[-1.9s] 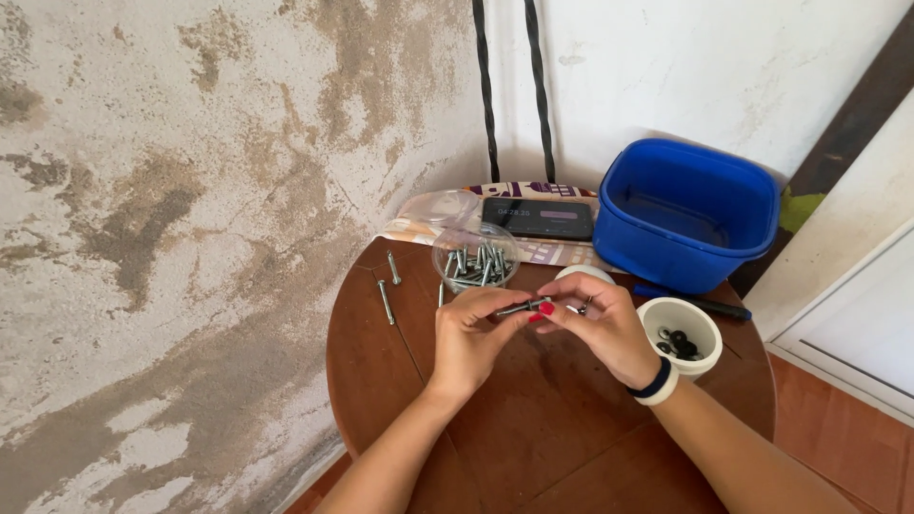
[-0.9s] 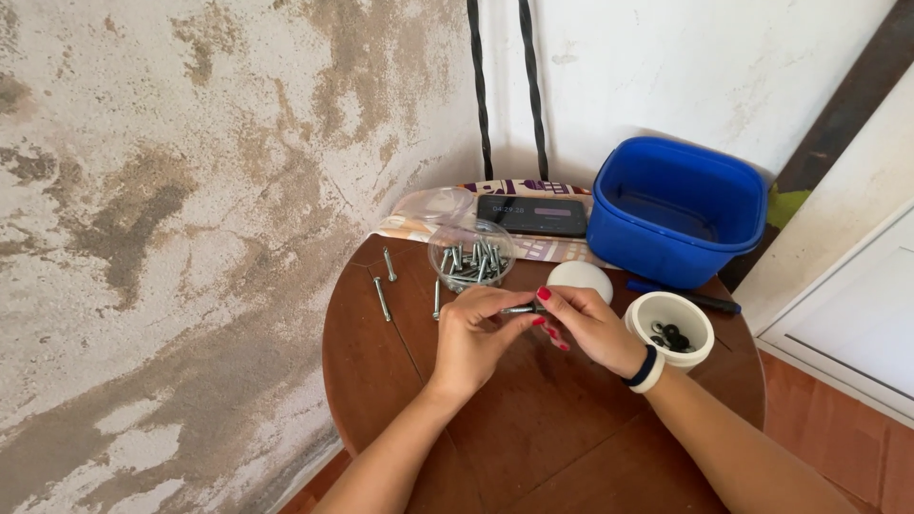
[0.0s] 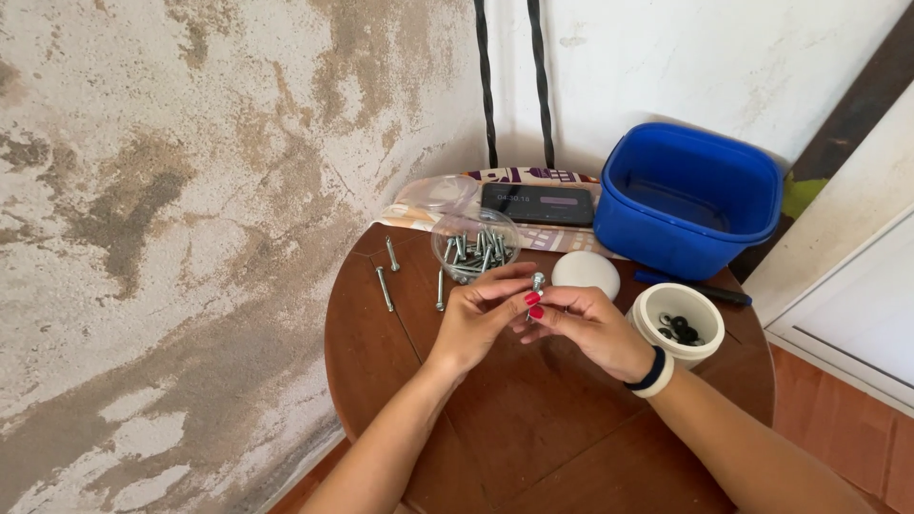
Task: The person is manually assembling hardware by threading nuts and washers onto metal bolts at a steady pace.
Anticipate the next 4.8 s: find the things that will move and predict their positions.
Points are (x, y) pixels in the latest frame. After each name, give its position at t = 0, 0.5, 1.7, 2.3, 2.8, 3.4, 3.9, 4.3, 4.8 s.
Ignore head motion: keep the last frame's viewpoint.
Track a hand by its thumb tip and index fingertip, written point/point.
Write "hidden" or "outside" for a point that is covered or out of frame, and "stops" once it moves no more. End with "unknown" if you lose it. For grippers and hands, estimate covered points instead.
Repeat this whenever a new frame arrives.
silver bolt with washer: (537, 286) (533, 287) (541, 294) (539, 296) (534, 290) (528, 285) (530, 291) (527, 287) (719, 191)
left hand: (540, 300)/(536, 281) (539, 301)/(533, 281) (546, 307)/(541, 285) (548, 307)/(540, 285) (538, 300)/(531, 278) (536, 295)/(529, 276) (539, 300)/(530, 279) (536, 295)/(523, 276) (467, 264)/(472, 252)
right hand: (530, 309)/(510, 308) (524, 312)/(514, 295) (529, 320)/(545, 304) (525, 321)/(540, 308) (527, 306)/(518, 302) (528, 307)/(517, 297) (520, 318)/(523, 291) (524, 312)/(529, 297) (713, 197)/(712, 192)

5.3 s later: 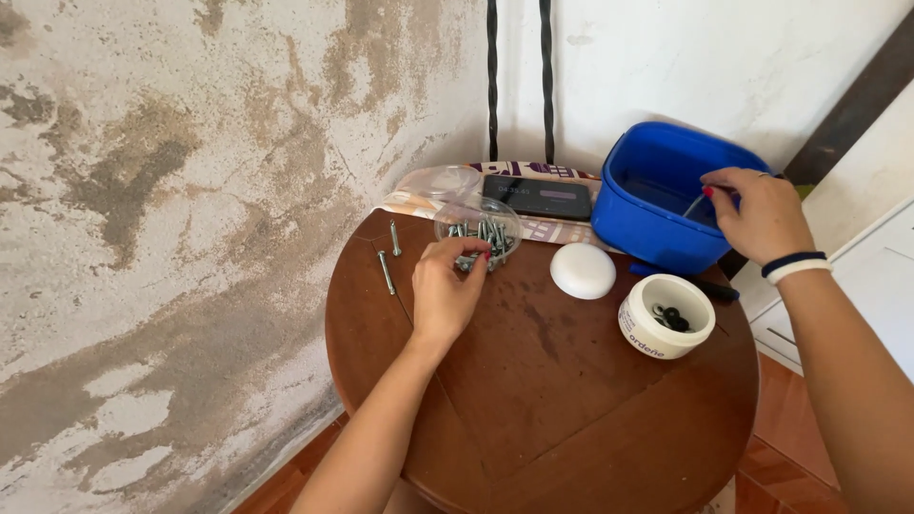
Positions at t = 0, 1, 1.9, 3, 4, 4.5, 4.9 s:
silver hex-head bolt: hidden hidden hidden hidden hidden (540, 236) (541, 265)
left hand: (480, 257)/(489, 250) (476, 258)/(481, 247) (462, 255)/(465, 242) (455, 250)/(458, 239) (457, 224)/(452, 224) (538, 234)/(531, 227) (508, 229)/(500, 221)
right hand: (715, 188)/(701, 179) (677, 303)/(669, 318) (491, 242)/(483, 245) (522, 313)/(515, 303) (527, 258)/(522, 252) (542, 245)/(541, 223) (541, 271)/(541, 253)

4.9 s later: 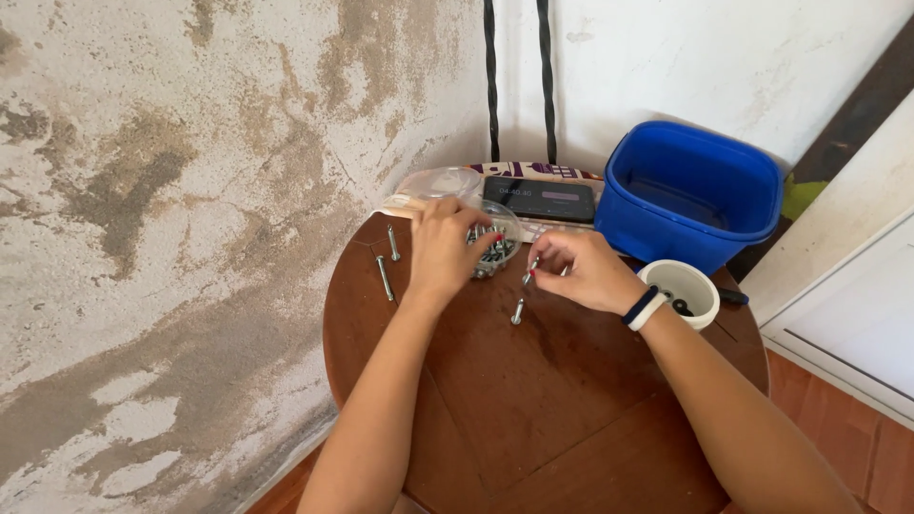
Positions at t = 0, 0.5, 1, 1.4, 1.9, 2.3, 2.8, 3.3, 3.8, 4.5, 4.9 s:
silver hex-head bolt: (530, 271) (527, 291) stops
long silver bolt: hidden hidden hidden hidden (521, 231) (544, 254) (542, 276) (543, 277) (543, 230) (413, 282) (413, 280)
silver hex-head bolt: hidden hidden hidden hidden hidden hidden hidden hidden (448, 223) (423, 179) (472, 202)
left hand: (497, 234)/(489, 226) (472, 251)/(467, 255) (474, 251)/(468, 253) (474, 247)/(469, 250) (530, 238)/(515, 216) (485, 235)/(483, 228) (468, 254)/(468, 248) (463, 262)/(467, 255) (464, 235)/(472, 221) (443, 191)/(418, 153) (476, 206)/(455, 160)
right hand: (531, 276)/(532, 258) (535, 299)/(526, 284) (539, 284)/(521, 263) (542, 263)/(527, 241) (533, 250)/(531, 228) (544, 260)/(541, 251) (545, 283)/(535, 259) (546, 285)/(534, 256) (564, 236)/(541, 226) (412, 311)/(424, 316) (482, 245)/(472, 233)

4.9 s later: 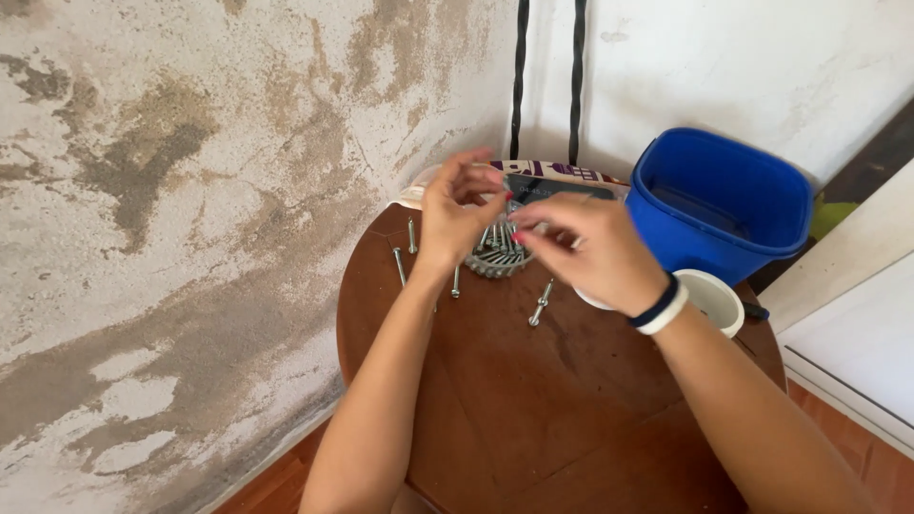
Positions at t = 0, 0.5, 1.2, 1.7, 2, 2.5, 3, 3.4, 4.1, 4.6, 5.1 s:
silver hex-head bolt: (507, 196) (568, 260) (572, 298) stops
silver hex-head bolt: hidden hidden hidden hidden (544, 210) (574, 230) (573, 282) stops
silver hex-head bolt: hidden hidden hidden hidden hidden hidden hidden hidden hidden (570, 230) (572, 265)
left hand: (510, 200)/(493, 152) (562, 257)/(571, 195) (500, 248)/(502, 248) (505, 243)/(502, 239) (526, 215)/(526, 203) (552, 243)/(554, 221) (510, 253)/(510, 249) (502, 249)/(504, 246) (497, 238)/(499, 232) (548, 249)/(556, 220) (503, 251)/(500, 246)
right hand: (519, 241)/(511, 228) (580, 242)/(577, 236) (583, 288)/(571, 286) (583, 282)/(577, 275) (589, 255)/(579, 243) (594, 223)/(591, 212) (582, 271)/(575, 264) (582, 278)/(574, 274) (594, 239)/(588, 231) (590, 232)/(585, 213) (589, 249)/(585, 241)

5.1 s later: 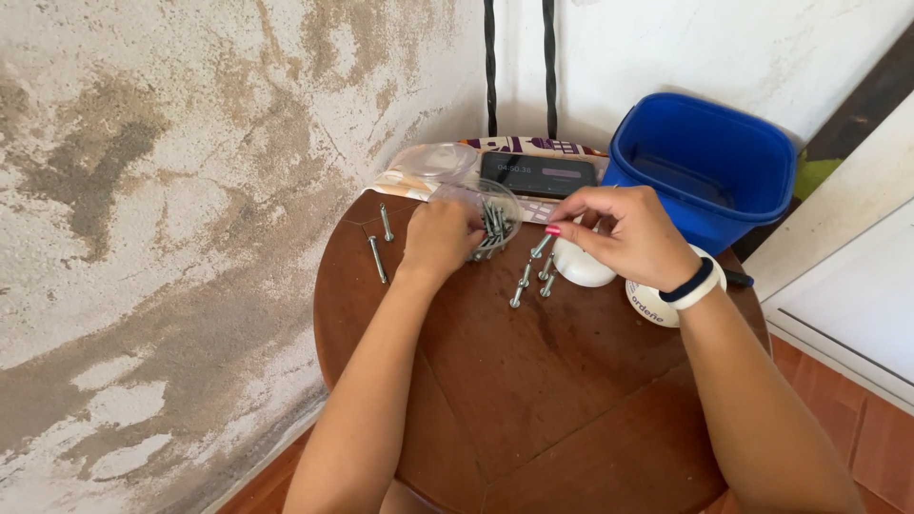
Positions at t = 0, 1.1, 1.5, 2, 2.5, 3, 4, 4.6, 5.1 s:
silver hex-head bolt: (541, 244) (536, 293) stops
silver hex-head bolt: hidden hidden (506, 196) (535, 236) (579, 273) (567, 282) stops
silver hex-head bolt: hidden hidden hidden hidden hidden hidden (474, 190) (533, 200) (556, 287)
left hand: (479, 233)/(477, 229) (473, 233)/(476, 226) (509, 210)/(505, 172) (536, 234)/(534, 202) (473, 222)/(475, 212) (476, 232)/(468, 239) (479, 195)/(466, 186) (516, 198)/(503, 175) (509, 190)/(500, 190)
right hand: (558, 226)/(553, 218) (542, 275)/(535, 268) (547, 231)/(538, 221) (548, 223)/(542, 206) (584, 268)/(580, 259) (577, 272)/(569, 269) (571, 212)/(569, 202) (567, 213)/(557, 199) (564, 270)/(555, 263)

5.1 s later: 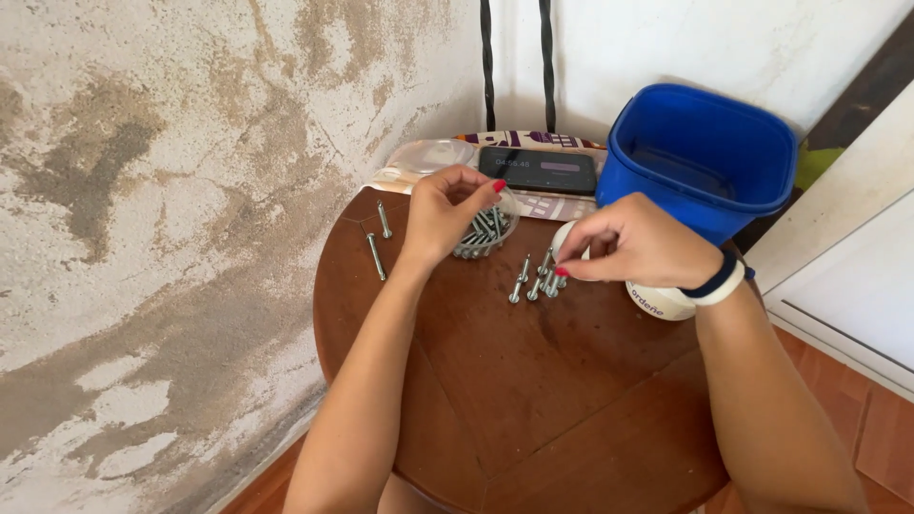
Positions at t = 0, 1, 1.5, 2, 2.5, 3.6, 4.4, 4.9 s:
silver hex-head bolt: hidden hidden hidden (521, 214) (502, 264) (502, 282) stops
left hand: (506, 186)/(497, 186) (464, 235)/(458, 229) (467, 235)/(465, 230) (511, 230)/(513, 213) (473, 237)/(479, 230) (470, 228)/(466, 226) (466, 222)/(478, 217) (479, 218)/(483, 209)
right hand: (561, 267)/(552, 259) (558, 255)/(552, 250) (560, 220)/(560, 215) (548, 213)/(540, 194) (516, 250)/(510, 245) (547, 209)/(543, 198) (541, 217)/(533, 204) (543, 217)/(536, 205)

